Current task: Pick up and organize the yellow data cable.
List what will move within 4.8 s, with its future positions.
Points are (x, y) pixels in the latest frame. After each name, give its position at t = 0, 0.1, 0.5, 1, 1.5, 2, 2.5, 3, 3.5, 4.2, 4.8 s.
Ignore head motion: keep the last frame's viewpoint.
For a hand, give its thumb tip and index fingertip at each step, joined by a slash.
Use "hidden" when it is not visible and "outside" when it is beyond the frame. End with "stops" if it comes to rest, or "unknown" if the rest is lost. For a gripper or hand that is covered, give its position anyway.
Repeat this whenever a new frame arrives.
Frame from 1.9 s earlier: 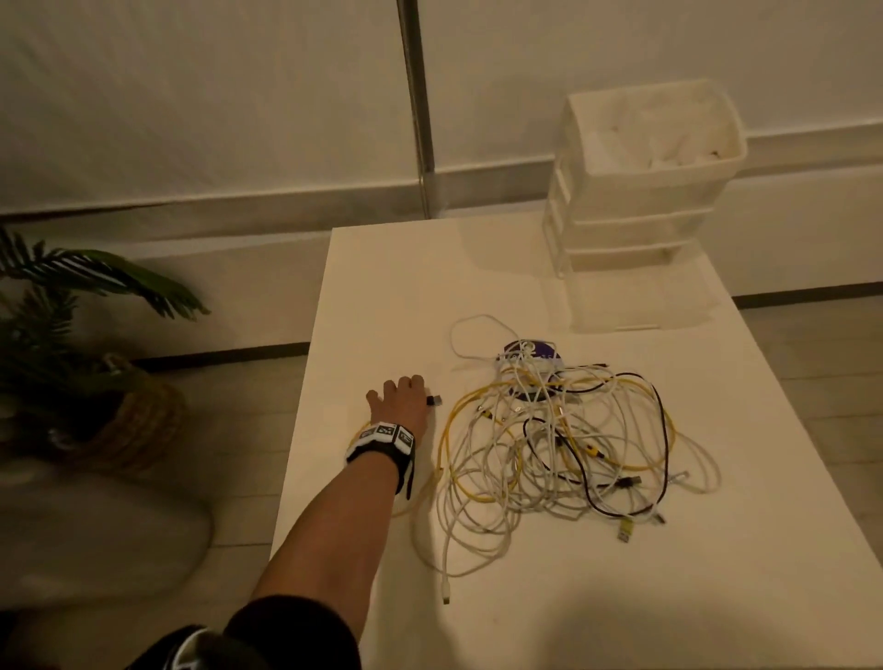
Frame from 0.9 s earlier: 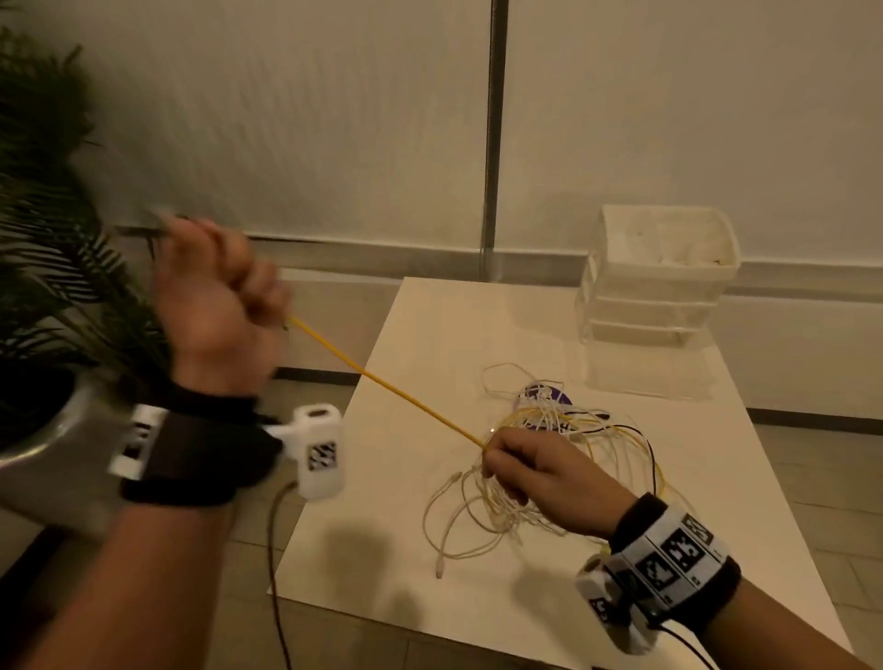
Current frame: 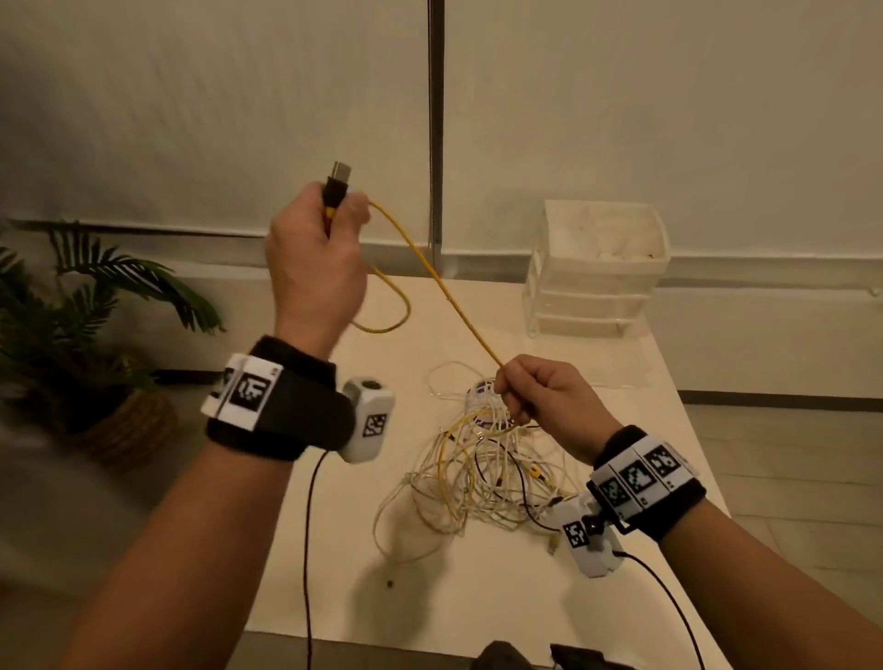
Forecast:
yellow data cable with black plug: (441, 286) (458, 271) (486, 304) (491, 282) (413, 465) (487, 541) (400, 556) (315, 549) (393, 473) (452, 472) (416, 435)
white data cable: (396, 544) (396, 544) (396, 544) (396, 544) (396, 544) (396, 544) (396, 544) (381, 521) (517, 394) (489, 401) (468, 380)
left hand: (360, 192)/(367, 207) (375, 216)/(369, 208) (500, 308)/(492, 325) (404, 220)/(415, 238) (393, 296)/(411, 326) (443, 336)/(448, 381) (402, 379)/(415, 420) (302, 402)/(340, 435) (390, 329)/(428, 367) (499, 334)/(518, 350) (357, 243)/(381, 272)
right hand: (507, 365)/(497, 392) (512, 357)/(503, 384) (513, 325)/(495, 346) (526, 377)/(514, 400) outside outside (522, 532)/(508, 544) (429, 581)/(422, 569) (523, 377)/(505, 378) (495, 360)/(477, 376) (530, 405)/(531, 429)

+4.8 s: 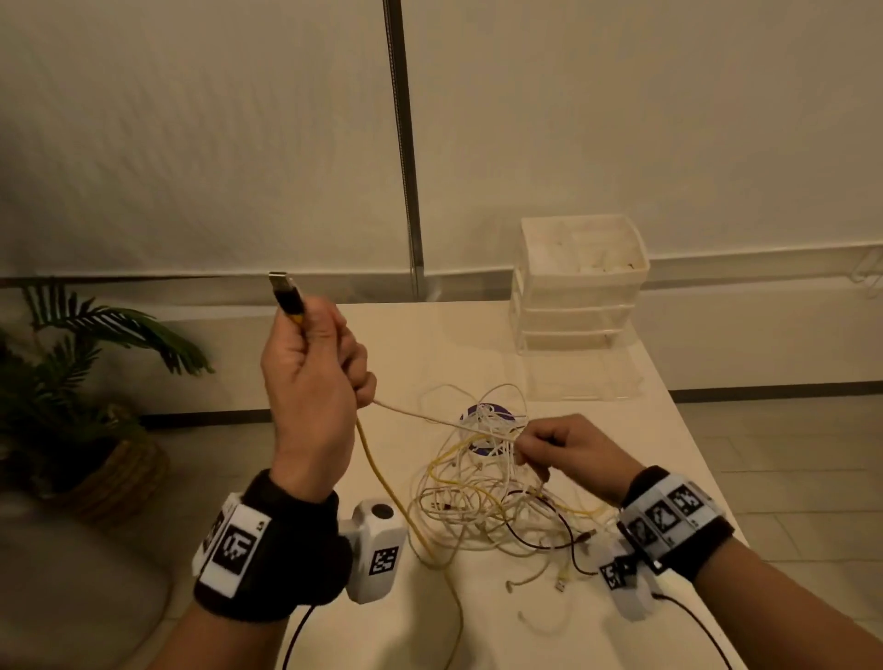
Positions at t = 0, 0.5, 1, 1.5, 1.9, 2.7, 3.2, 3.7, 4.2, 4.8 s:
yellow data cable with black plug: (393, 497) (478, 403) (427, 467) (482, 378) (519, 403) (497, 390) (419, 575) hidden hidden outside
white data cable: (448, 424) (551, 463) (502, 372) (544, 320) (581, 471) (561, 471) (499, 403) hidden hidden outside
white data cable: hidden hidden hidden hidden hidden hidden outside outside outside (429, 613)
left hand: (316, 300)/(345, 327) (501, 410)/(504, 403) (446, 301)/(453, 319) (476, 365)/(459, 275) (509, 393)/(532, 383) (499, 374)/(509, 375) (423, 325)/(428, 339) unknown
right hand: (518, 440)/(521, 465) (524, 407)/(532, 437) (525, 423)/(513, 443) (542, 387)/(531, 407) (534, 388)/(515, 399) (524, 375)/(507, 386) (541, 469)/(528, 489) unknown

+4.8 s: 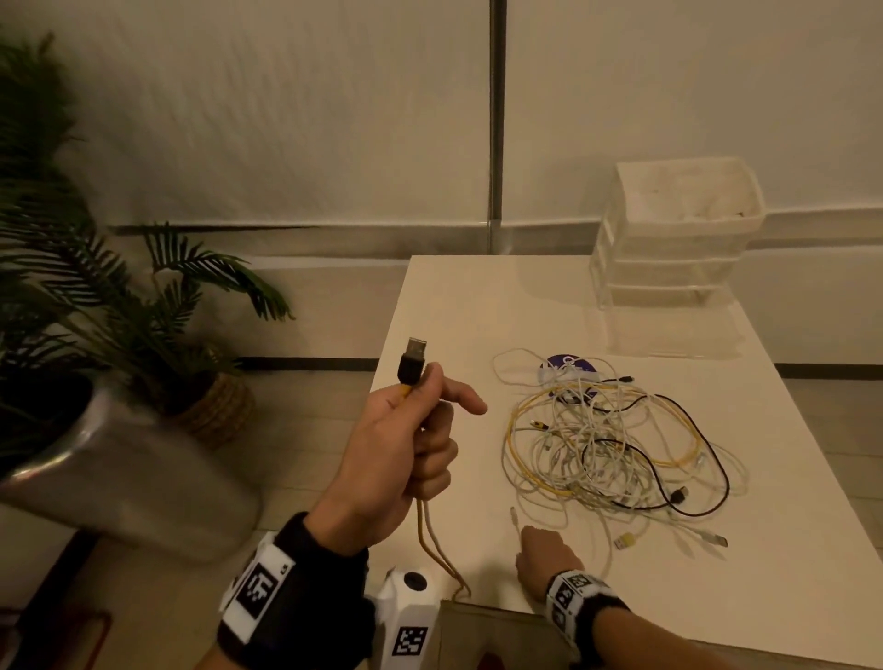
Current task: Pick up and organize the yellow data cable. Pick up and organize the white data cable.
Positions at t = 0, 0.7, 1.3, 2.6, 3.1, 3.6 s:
yellow data cable with black plug: (422, 539) (604, 471) (606, 407) (581, 440) (590, 475) (602, 446)
white data cable: (436, 539) (612, 472) (606, 437) (538, 492) (563, 492) (554, 489)
white data cable: (519, 532) (650, 326) (611, 356) (626, 271) (660, 326) (640, 315)
left hand: (441, 373)/(482, 412) (614, 292)/(662, 315) (574, 251)/(592, 303) (554, 237)/(557, 219) (629, 307)/(625, 313) (625, 266)/(624, 257)
right hand: (520, 552)/(522, 554) (647, 348)/(625, 329) (623, 400)/(605, 382) (658, 357)/(637, 367) (667, 339)/(643, 341) (660, 356)/(648, 376)

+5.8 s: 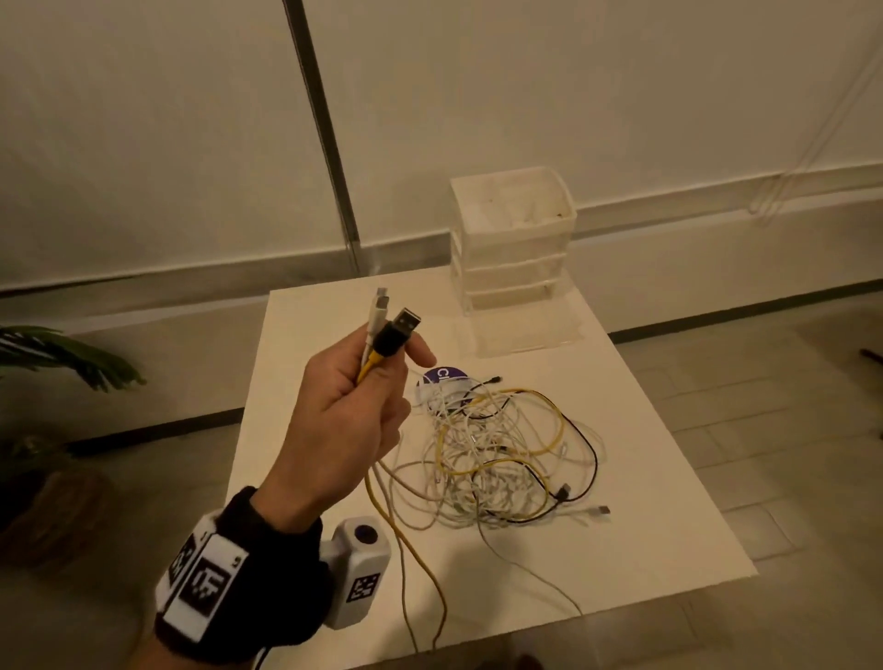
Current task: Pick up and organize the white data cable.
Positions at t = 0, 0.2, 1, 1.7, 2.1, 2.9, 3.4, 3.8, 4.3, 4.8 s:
yellow data cable with black plug: (407, 546) (453, 565) (459, 550) (454, 492) (452, 480) (392, 452) (419, 519) (427, 512) (412, 485) (434, 545)
white data cable: (403, 587) (445, 597) (474, 593) hidden hidden (368, 534) (365, 547) (362, 557) (359, 570) (358, 569)
white data cable: (483, 532) (540, 534) (503, 524) (448, 467) (425, 447) (378, 406) (408, 551) (405, 540) (401, 525) (402, 525)
white data cable with large USB plug: (579, 511) (579, 511) (620, 482) (503, 310) (472, 366) (382, 333) (461, 337) (465, 319) (477, 331) (523, 375)
left hand: (396, 345)/(426, 364) (452, 364)/(480, 384) (454, 370)/(481, 364) (419, 298)/(458, 281) (432, 302)/(477, 302) (299, 219)/(340, 278) (481, 378)/(473, 391) (421, 324)/(434, 345) (370, 294)/(388, 279) (444, 359)/(455, 372)

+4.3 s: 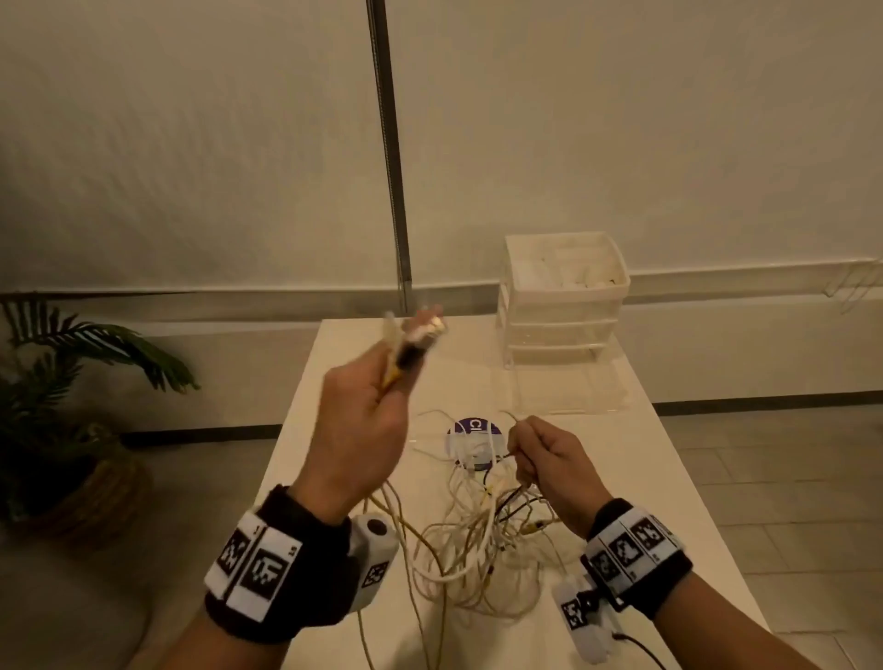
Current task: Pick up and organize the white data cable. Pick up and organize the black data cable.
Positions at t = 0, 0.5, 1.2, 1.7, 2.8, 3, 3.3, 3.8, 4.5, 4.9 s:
yellow data cable with black plug: (428, 553) (442, 618) (406, 535) hidden outside outside (464, 651) (460, 584) (433, 517) (475, 450)
white data cable: (363, 635) (361, 632) (360, 628) hidden outside outside (449, 648) (440, 649) (427, 650) (416, 636)
white data cable: (411, 594) (412, 593) (413, 591) hidden outside outside outside (473, 649) (458, 614) (445, 602)
white data cable with large USB plug: (510, 417) (542, 468) (473, 335) hidden outside outside outside (475, 584) (462, 537) (482, 645)
black data cable: (513, 504) (513, 504) (513, 504) (513, 504) (625, 609) (622, 611) (621, 611) (495, 426) (446, 443) (511, 509)
left hand: (413, 353)/(433, 339) (477, 421)/(486, 436) (359, 321)/(369, 336) unknown

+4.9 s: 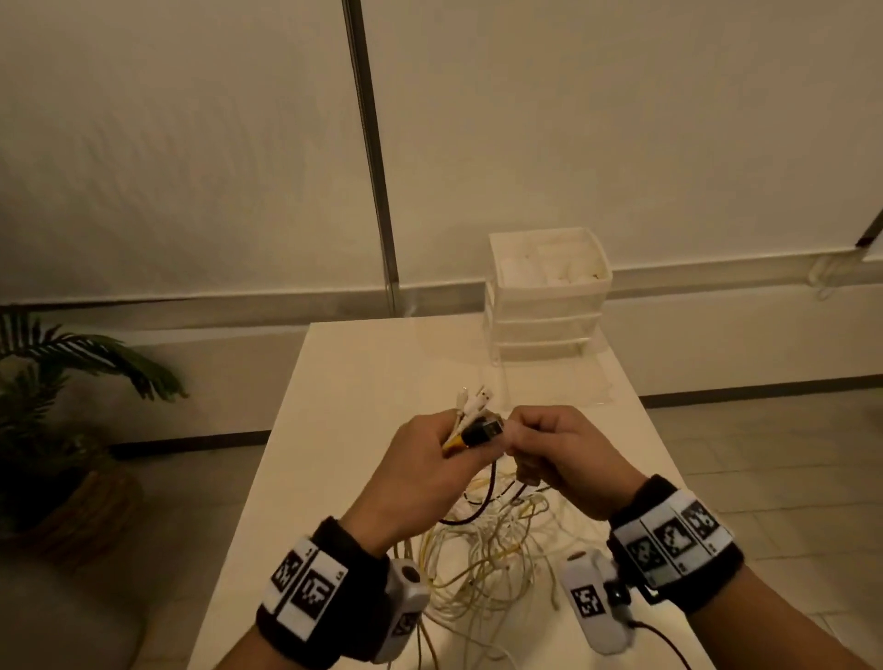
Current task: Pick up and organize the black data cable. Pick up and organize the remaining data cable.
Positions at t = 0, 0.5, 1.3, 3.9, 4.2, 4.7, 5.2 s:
yellow data cable with black plug: (454, 445) (360, 459) (466, 411) hidden outside (398, 667) (436, 626)
white data cable: (394, 628) (380, 613) hidden hidden outside (409, 656) (445, 615)
white data cable: (422, 594) (406, 580) hidden hidden outside (421, 669) (455, 633)
white data cable with large USB plug: (462, 635) (454, 565) (492, 382) hidden outside outside (492, 651)
black data cable: (486, 500) (442, 372) (495, 527) hidden outside outside (486, 656)
tangle of white and yellow cables: (483, 560) (483, 560) (483, 560) (483, 560) (483, 560) (483, 560) (524, 532)
left hand: (512, 435)/(501, 447) (369, 310)/(376, 337) (464, 413)/(471, 421) unknown
right hand: (500, 430)/(515, 452) (507, 455)/(511, 486) (513, 426)/(494, 437) unknown

